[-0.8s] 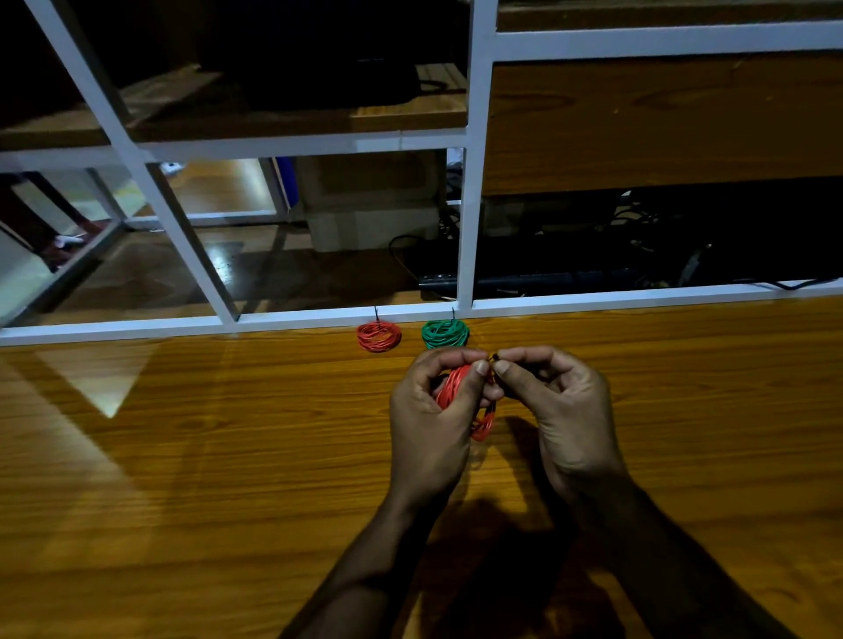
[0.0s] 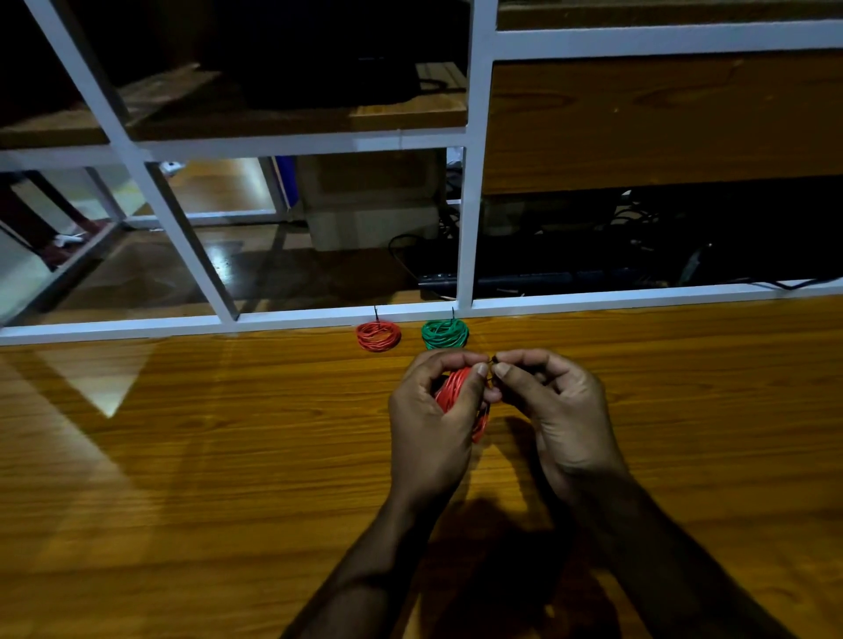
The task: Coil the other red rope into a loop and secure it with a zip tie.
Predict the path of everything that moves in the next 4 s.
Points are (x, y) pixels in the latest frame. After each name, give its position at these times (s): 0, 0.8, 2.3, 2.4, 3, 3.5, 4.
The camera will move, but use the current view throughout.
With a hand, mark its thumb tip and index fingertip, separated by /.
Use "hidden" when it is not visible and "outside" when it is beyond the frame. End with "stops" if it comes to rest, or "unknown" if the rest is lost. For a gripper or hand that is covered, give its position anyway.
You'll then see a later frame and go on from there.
coiled red rope: (462, 399) (464, 405) (467, 416) (469, 419) (397, 434) (340, 432) (324, 381)
black zip tie: (491, 369) (487, 372) (470, 373) (473, 368) (383, 382) (325, 384) (322, 344)
left hand: (480, 366)/(480, 358) (477, 367)/(480, 354) (451, 369)/(475, 365) (452, 372)/(476, 376) (395, 402)/(405, 404) (329, 392)/(341, 394) (305, 355)/(314, 365)
right hand: (499, 372)/(498, 358) (485, 372)/(508, 346) (476, 354)/(471, 349) (481, 345)/(475, 342) (409, 377)/(411, 360) (344, 411)/(343, 411) (332, 367)/(341, 366)

